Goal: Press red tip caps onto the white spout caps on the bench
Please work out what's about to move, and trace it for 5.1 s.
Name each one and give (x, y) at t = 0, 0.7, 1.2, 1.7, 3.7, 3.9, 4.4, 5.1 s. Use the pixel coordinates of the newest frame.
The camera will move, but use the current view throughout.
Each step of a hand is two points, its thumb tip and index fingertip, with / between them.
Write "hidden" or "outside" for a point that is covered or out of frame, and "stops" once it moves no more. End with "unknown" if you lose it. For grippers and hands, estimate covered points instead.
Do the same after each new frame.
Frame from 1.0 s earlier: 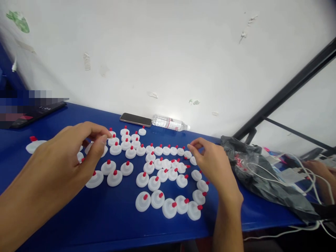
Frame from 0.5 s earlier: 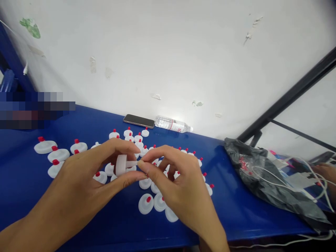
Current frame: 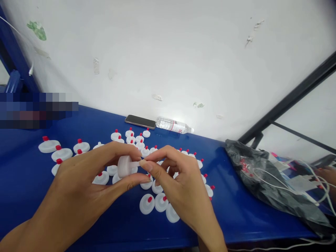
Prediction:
white spout cap: (126, 166) (137, 162) (137, 166) (186, 141) hidden hidden hidden hidden
white spout cap: hidden hidden (102, 148) (104, 150) (135, 159) (147, 173) (144, 172) (147, 174)
red tip cap: hidden hidden hidden hidden (183, 155) (168, 164) (157, 168) hidden
left hand: (151, 172)/(140, 158) (142, 170)/(138, 143) (139, 173)/(135, 152) (122, 149)/(119, 135) (143, 168)/(153, 151) (153, 181)/(161, 152) (148, 176)/(160, 152) (144, 182)/(146, 160)
right hand: (141, 161)/(142, 168) (150, 154)/(143, 167) (152, 159)/(158, 185) (192, 144)/(194, 163) (176, 157)/(176, 155) (157, 168)/(162, 166) (146, 172)/(153, 173) (148, 165)/(166, 189)

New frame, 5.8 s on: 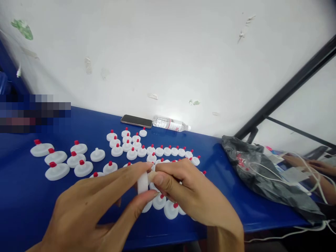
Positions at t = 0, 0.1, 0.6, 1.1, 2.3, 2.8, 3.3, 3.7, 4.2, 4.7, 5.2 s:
white spout cap: (144, 182) (147, 180) (199, 174) hidden hidden hidden hidden hidden hidden hidden hidden
white spout cap: (98, 155) (98, 155) (98, 155) (98, 155) hidden (106, 152) (90, 135) (83, 136) (61, 144) (58, 146) (64, 146)
left hand: (142, 193)/(153, 168) (144, 187)/(152, 161) (98, 142)/(100, 139) (96, 147)/(94, 149) unknown
right hand: (142, 178)/(169, 199) (152, 175)/(179, 198) (193, 166)/(214, 192) (202, 152)/(202, 163) (193, 169)/(190, 172) (196, 148)/(194, 149) (172, 147)/(165, 150) (172, 149)/(166, 152) (171, 150)/(164, 153) (169, 152)/(163, 155) (168, 153)/(162, 155)

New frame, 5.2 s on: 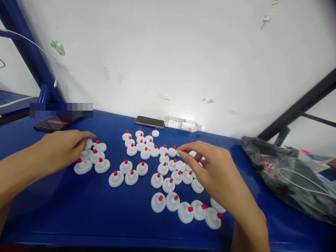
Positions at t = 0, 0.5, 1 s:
left hand: (85, 137)/(93, 137) (95, 134)/(98, 139) unknown

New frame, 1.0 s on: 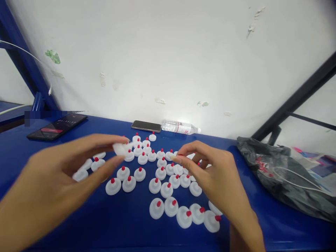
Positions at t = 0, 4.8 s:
right hand: (172, 157)/(178, 163) (206, 159)/(219, 177)

